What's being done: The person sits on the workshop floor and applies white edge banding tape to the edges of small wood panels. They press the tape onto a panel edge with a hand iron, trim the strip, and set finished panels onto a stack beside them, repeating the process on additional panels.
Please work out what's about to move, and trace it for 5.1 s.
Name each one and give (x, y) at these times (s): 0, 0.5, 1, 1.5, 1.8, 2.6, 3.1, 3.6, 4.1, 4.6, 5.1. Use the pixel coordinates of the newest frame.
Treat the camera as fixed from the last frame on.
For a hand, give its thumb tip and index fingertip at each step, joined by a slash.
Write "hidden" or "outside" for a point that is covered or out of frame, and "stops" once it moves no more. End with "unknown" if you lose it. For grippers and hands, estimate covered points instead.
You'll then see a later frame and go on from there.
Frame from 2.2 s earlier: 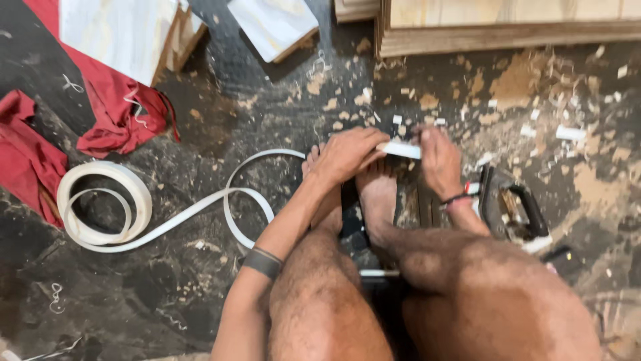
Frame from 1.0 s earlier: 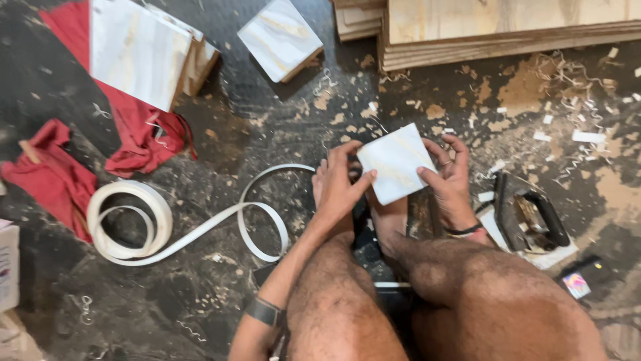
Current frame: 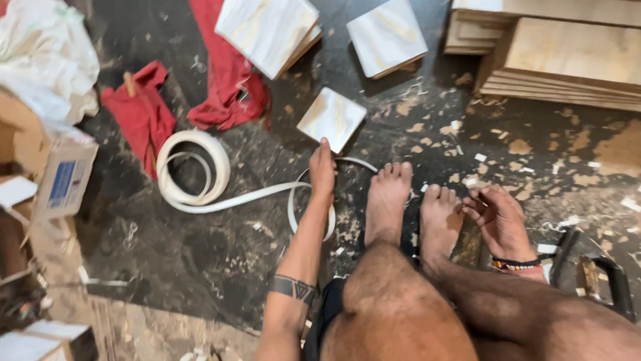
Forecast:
small square marble-patterned panel: (387, 37) (387, 37) (386, 35) (387, 43) (433, 142) (462, 163) (459, 158) (457, 162) (453, 162) (444, 163) (423, 160)
black-handled hand iron: (593, 279) (593, 279) (593, 279) (593, 279) (593, 279) (593, 279) (593, 279) (593, 279) (586, 270) (518, 181) (461, 153)
roll of white edge banding tape: (193, 170) (193, 168) (268, 123) (320, 96) (300, 110) (209, 175) (211, 172) (207, 171) (199, 176) (195, 176) (185, 174)
left hand: (329, 141)/(338, 151) (365, 151)/(368, 143) (370, 72)/(371, 62) (370, 81)/(373, 69) (391, 139)/(403, 120) (447, 156)/(454, 143) (428, 156)/(433, 140) (425, 161)/(428, 147) (430, 157)/(432, 145) (431, 159)/(433, 147) (424, 160)/(427, 144)
right hand: (490, 193)/(484, 194) (440, 196)/(436, 200) (404, 193)/(406, 199) (410, 188)/(410, 191) (432, 175)/(462, 148) (457, 169)/(469, 146) (475, 163)/(484, 149) (497, 185)/(512, 160) (608, 271)/(603, 284) (555, 172)/(545, 173) (487, 131)/(494, 136)

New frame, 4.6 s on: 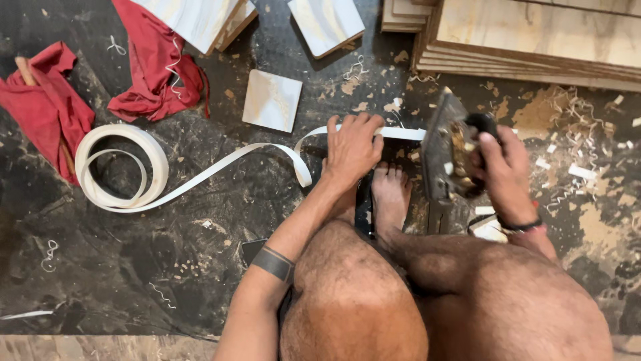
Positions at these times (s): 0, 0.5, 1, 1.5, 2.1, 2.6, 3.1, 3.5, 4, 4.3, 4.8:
small square marble-patterned panel: (391, 137) (375, 137) (365, 136) (365, 136) (358, 135) (359, 132) (358, 133) (360, 140) (373, 139) (376, 138) (387, 139)
black-handled hand iron: (456, 148) (404, 126) (392, 125) (393, 122) (392, 125) (389, 124) (388, 125) (390, 122) (406, 122) (412, 120) (454, 134)
roll of white edge banding tape: (121, 167) (118, 168) (118, 168) (117, 169) (115, 162) (115, 147) (115, 164) (121, 168) stops
left hand: (378, 136)/(379, 125) (372, 138)/(373, 123) (361, 138)/(361, 122) (358, 137)/(361, 123) (355, 140)/(356, 122) (358, 135)/(357, 121) (359, 135)/(360, 122) (360, 139)/(364, 126) (365, 139)/(368, 123) (368, 145)/(369, 129) (369, 141)/(367, 134)
right hand: (485, 139)/(477, 141) (426, 105)/(432, 109) (411, 100)/(416, 104) (411, 104)/(418, 107) (399, 106)/(404, 101) (399, 102)/(404, 98) (399, 104)/(402, 103) (401, 109)/(408, 106) (415, 108)/(424, 102) (417, 107)/(428, 101) (458, 122)/(461, 120)

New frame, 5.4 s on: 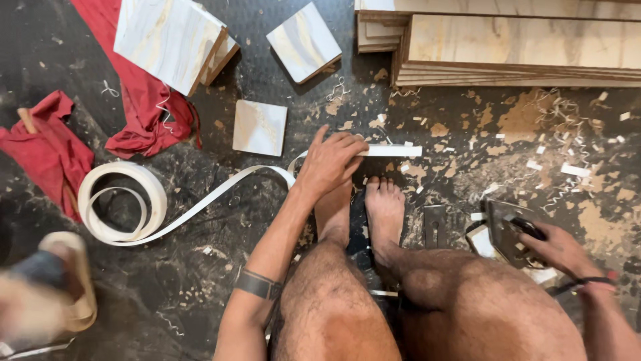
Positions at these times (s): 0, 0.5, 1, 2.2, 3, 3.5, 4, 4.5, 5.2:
small square marble-patterned panel: (381, 153) (380, 152) (381, 155) (381, 164) (391, 158) (393, 157) (390, 158) (390, 158) (360, 161)
black-handled hand iron: (516, 234) (528, 239) stops
roll of white edge banding tape: (122, 203) (123, 202) (121, 202) (123, 200) (124, 201) (123, 203) (123, 202) (124, 202) (259, 186)
left hand: (360, 160)/(364, 148) (363, 156)/(367, 143) (364, 160)/(367, 147) (363, 172)/(363, 159) (368, 169)/(370, 155) (373, 167)/(370, 154) (371, 168)/(370, 153) (371, 167)/(370, 153) (354, 168)/(354, 155)
right hand: (519, 234)/(521, 229) (397, 155)/(401, 140) (385, 125)/(389, 124) (350, 138)/(366, 135) (447, 125)/(434, 131) (432, 159)/(431, 158) (421, 161)/(430, 151) (430, 152)/(423, 150) (369, 130)/(385, 125)

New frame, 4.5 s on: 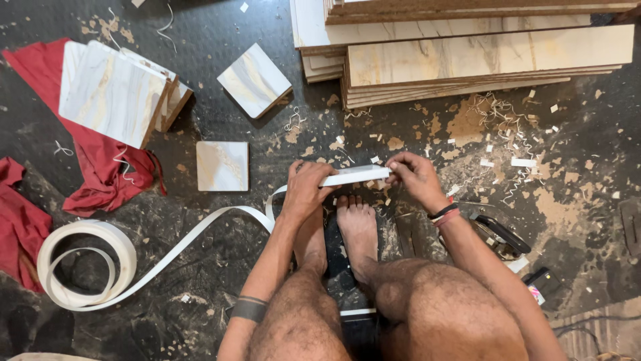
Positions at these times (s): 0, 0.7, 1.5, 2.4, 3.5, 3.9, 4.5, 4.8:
small square marble-patterned panel: (356, 175) (328, 183) (332, 170) (340, 172) (342, 173) (339, 173) (326, 177) (321, 177)
black-handled hand iron: (496, 233) (496, 233) (496, 233) (496, 233) (392, 175) (381, 166) (346, 170) (339, 169)
roll of white edge banding tape: (86, 264) (234, 221) (91, 269) (87, 267) (73, 273) (72, 270) (84, 265) (90, 263)
left hand: (339, 187)/(336, 173) (324, 190)/(322, 178) (331, 173)/(326, 161) (327, 178)/(325, 164) (327, 176)/(322, 165) (329, 177)/(323, 167) (321, 179)/(318, 166) (311, 175)/(309, 170)
right hand: (393, 164)/(386, 164) (331, 152)/(346, 145) (340, 175)/(340, 154) (425, 185)/(432, 175) (417, 134)/(409, 148) (399, 136)/(401, 142) (346, 148)/(367, 145) (344, 151)/(362, 148)

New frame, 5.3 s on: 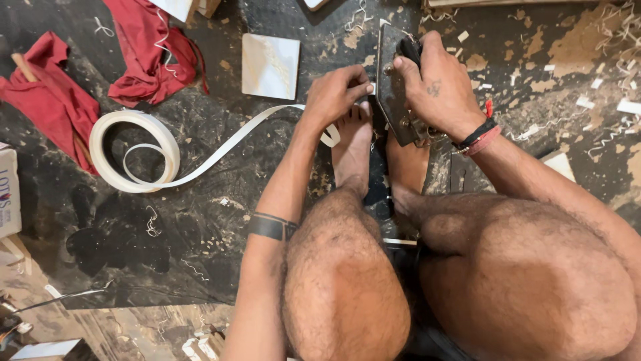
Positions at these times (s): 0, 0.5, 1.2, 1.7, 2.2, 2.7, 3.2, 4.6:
small square marble-patterned panel: (372, 94) (373, 94) hidden hidden hidden (370, 94) (391, 91) (400, 92)
black-handled hand iron: (399, 84) (399, 87) (401, 85) (401, 86) (400, 83) (401, 85) (461, 82) (551, 189)
left hand: (371, 88)/(365, 87) (361, 94)/(362, 85) (360, 145)/(366, 127) (357, 147)/(366, 124) (364, 144)/(369, 123) (370, 101)/(369, 76) (378, 99)/(381, 83) (377, 100)/(380, 85)
right hand: (400, 61)/(424, 57) (401, 59)/(425, 55) (396, 61)/(419, 55) (395, 61)/(417, 56) (390, 63)/(414, 55) (393, 63)/(416, 57) (485, 51)/(473, 63) (535, 102)/(525, 99)

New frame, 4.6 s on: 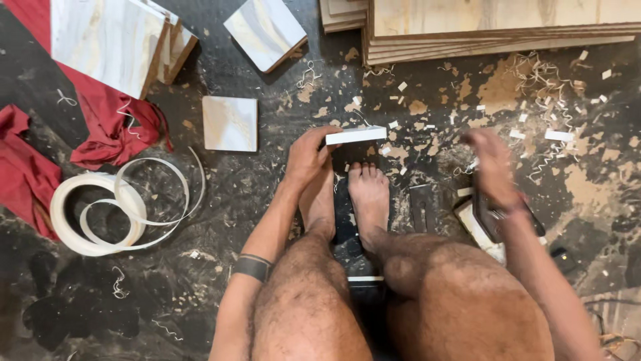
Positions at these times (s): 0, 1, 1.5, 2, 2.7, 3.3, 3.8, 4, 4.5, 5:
small square marble-patterned panel: (356, 135) (366, 139) (366, 135) (349, 144) (355, 137) (342, 136) (361, 137) (358, 148) (311, 150) (242, 120)
left hand: (336, 144)/(337, 130) (333, 151)/(335, 137) (328, 146)/(332, 131) (328, 151)/(333, 136) (323, 151)/(320, 143) (326, 140)/(327, 132) (338, 155)/(345, 140) (351, 181)/(355, 166) (290, 165)/(295, 168) (233, 138)/(243, 143)
right hand: (475, 136)/(467, 133) (305, 128)/(311, 102) (302, 128)/(314, 107) (372, 98)/(361, 97) (299, 125)/(311, 110) (371, 85)/(348, 96) (389, 123)/(383, 118) (374, 149)/(380, 120) (355, 166)/(350, 146) (354, 171)/(350, 165)

